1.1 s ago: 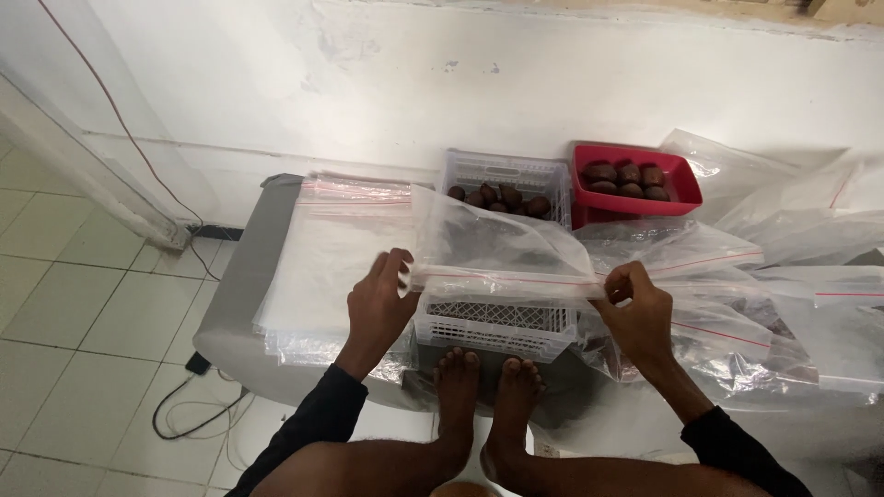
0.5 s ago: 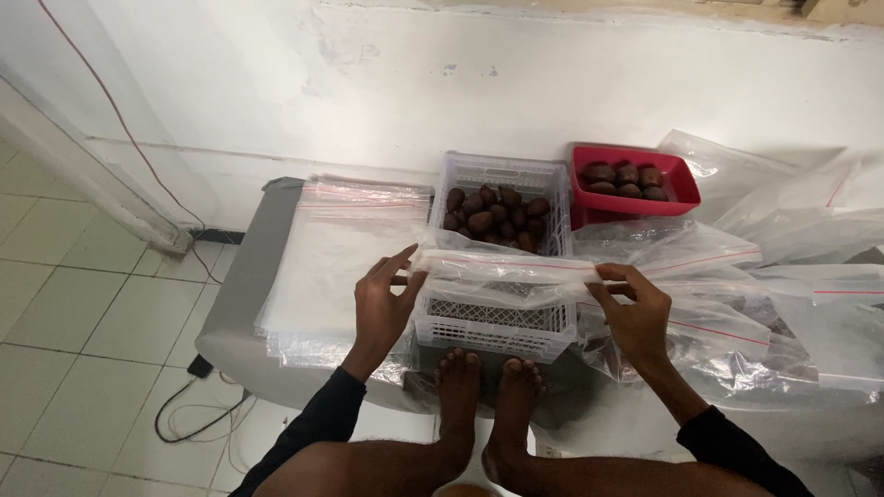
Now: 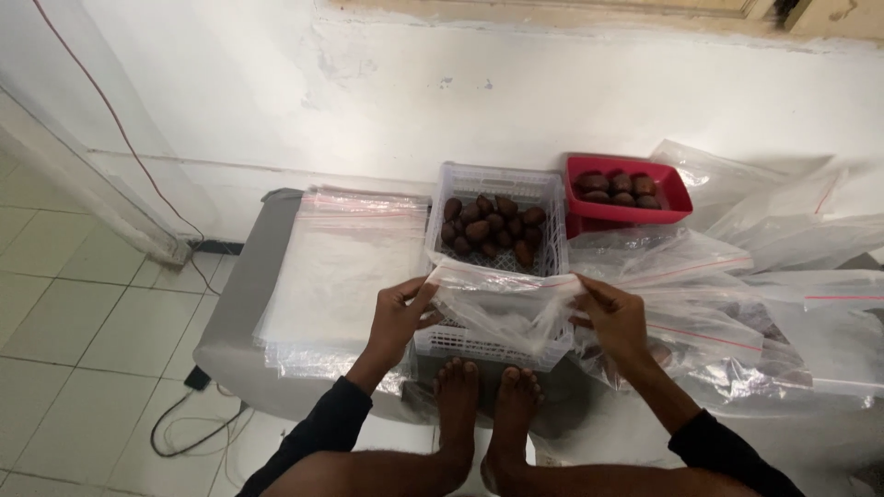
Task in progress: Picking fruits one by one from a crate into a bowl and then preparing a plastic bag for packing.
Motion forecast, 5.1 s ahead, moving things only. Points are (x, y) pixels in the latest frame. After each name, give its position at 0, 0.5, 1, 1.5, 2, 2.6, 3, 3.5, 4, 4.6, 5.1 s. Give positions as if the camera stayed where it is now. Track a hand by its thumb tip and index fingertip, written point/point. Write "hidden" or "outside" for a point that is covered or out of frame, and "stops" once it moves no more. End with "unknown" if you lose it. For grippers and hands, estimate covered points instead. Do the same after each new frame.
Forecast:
clear plastic zip bag: (504, 306) (499, 312) (498, 314) (493, 304) (504, 290) (515, 289) (506, 275) (512, 285) (498, 272) (506, 291) (504, 274)
left hand: (436, 281)/(444, 276) (417, 289)/(432, 288) (407, 285)/(405, 292) (427, 299)/(410, 322) (437, 312)/(420, 279) (445, 311)/(450, 276) (447, 332)/(418, 247) (444, 319)/(429, 261) (415, 289)/(412, 273) (442, 301)/(429, 283) (426, 291)/(416, 263)
right hand: (577, 292)/(573, 277) (586, 302)/(569, 294) (586, 296)/(586, 312) (564, 312)/(563, 307) (577, 304)/(568, 280) (600, 301)/(598, 268) (555, 344)/(581, 256) (574, 308)/(589, 251) (581, 303)/(582, 258) (593, 289)/(585, 279) (596, 288)/(594, 275)

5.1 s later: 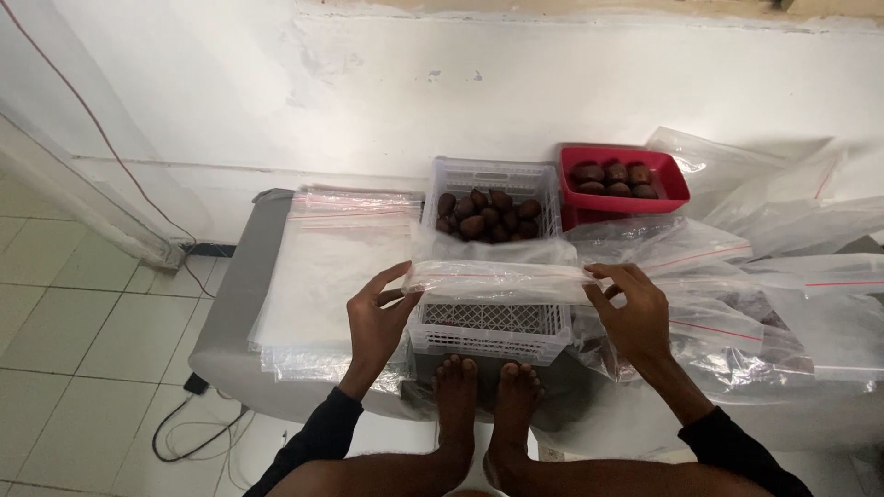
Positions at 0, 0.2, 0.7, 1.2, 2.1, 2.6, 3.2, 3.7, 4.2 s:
clear plastic zip bag: (497, 271) (501, 270) (497, 289) (491, 303) (487, 300) (499, 283) (496, 277) (498, 267) (502, 258)
left hand: (419, 291)/(407, 263) (430, 289)/(419, 260) (424, 280)/(430, 268) (401, 288)/(412, 289) (417, 301)/(413, 301) (432, 319)/(426, 272) (436, 320)/(398, 241) (430, 300)/(410, 244) (425, 270)/(421, 243)
right hand: (592, 282)/(589, 268) (590, 279)/(587, 266) (582, 280)/(578, 270) (584, 294)/(567, 292) (561, 311)/(563, 272) (560, 321)/(559, 258) (555, 328)/(567, 251) (572, 309)/(573, 252) (591, 280)/(571, 249)

